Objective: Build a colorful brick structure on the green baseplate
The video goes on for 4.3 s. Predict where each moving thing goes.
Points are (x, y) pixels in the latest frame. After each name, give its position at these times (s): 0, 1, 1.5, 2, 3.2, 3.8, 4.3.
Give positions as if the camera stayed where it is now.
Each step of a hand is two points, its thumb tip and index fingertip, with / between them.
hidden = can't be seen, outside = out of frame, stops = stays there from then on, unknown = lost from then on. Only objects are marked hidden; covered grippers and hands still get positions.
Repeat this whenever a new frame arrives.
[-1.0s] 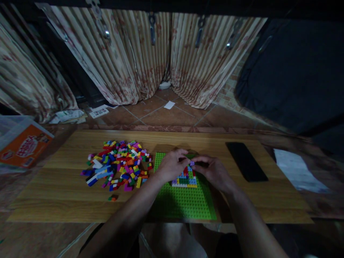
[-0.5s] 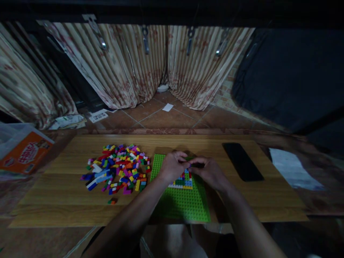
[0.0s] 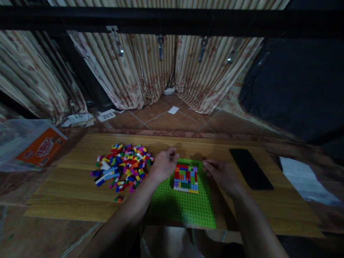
long red brick: hidden hidden hidden (165, 164) (186, 163) stops
left hand: (177, 156)/(179, 152) (160, 161)/(165, 162) (121, 166)/(126, 165) (160, 168)/(163, 169) (182, 164)/(183, 165) (182, 161)/(183, 159) (182, 162)/(184, 162)
right hand: (203, 162)/(201, 165) (196, 158)/(197, 159) (198, 158)/(198, 158) (200, 155)/(198, 157) (193, 161)/(192, 159) (191, 161)/(189, 160) (191, 161)/(189, 161)

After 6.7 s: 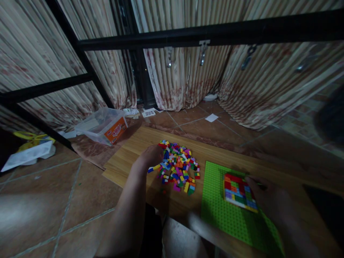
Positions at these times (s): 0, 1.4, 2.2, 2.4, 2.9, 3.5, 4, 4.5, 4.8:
small blue brick: hidden (205, 166) (227, 173) hidden hidden hidden hidden hidden hidden
left hand: (160, 160)/(162, 161) (205, 170)/(208, 171) (226, 177)/(230, 171) (228, 178)/(229, 171) (229, 173)/(227, 169) (229, 174)/(233, 176) (229, 174)/(232, 175) (208, 147)/(211, 150) (189, 138)/(192, 140)
right hand: (247, 180)/(246, 180) (252, 178)/(247, 175) (251, 180)/(244, 177) (251, 180)/(244, 177) (251, 180)/(244, 177) (248, 179)/(241, 178) (247, 179)/(243, 179) (223, 173)/(217, 171) (188, 176)/(184, 169)

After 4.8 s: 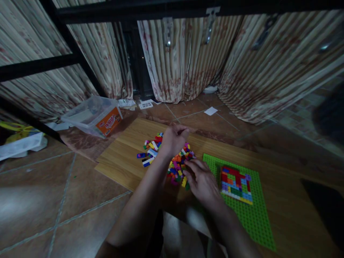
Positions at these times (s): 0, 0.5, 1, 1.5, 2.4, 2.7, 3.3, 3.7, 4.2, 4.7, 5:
small yellow brick: hidden (187, 164) (210, 154) (221, 159) (215, 167) (219, 174) (221, 175) (220, 170) (226, 166) (235, 166) hidden
left hand: (188, 130)/(191, 133) (189, 138)/(190, 141) (213, 160)/(212, 158) (224, 165)/(224, 163) (215, 170)/(217, 170) (217, 175)/(224, 173) (217, 177)/(226, 179) (216, 172)/(224, 165) (225, 168)/(230, 157) (217, 164)/(222, 158) (214, 168)/(220, 164)
right hand: (186, 171)/(182, 163) (185, 165)/(186, 167) (213, 156)/(213, 154) (229, 161)/(224, 161) (227, 171)/(225, 170) (225, 170)/(225, 170) (225, 171)/(224, 172) (228, 170)/(226, 169) (231, 168)/(227, 167) (238, 168)/(233, 167) (236, 175)/(231, 174)

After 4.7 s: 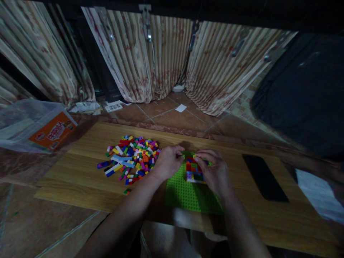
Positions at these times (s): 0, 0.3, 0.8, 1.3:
left hand: (182, 158)/(186, 151) (179, 162)/(185, 157) (181, 166)/(188, 164) (181, 165)/(188, 163)
right hand: (196, 157)/(193, 158) (197, 164)/(193, 164) (191, 162)/(191, 165) (194, 159)/(192, 160)

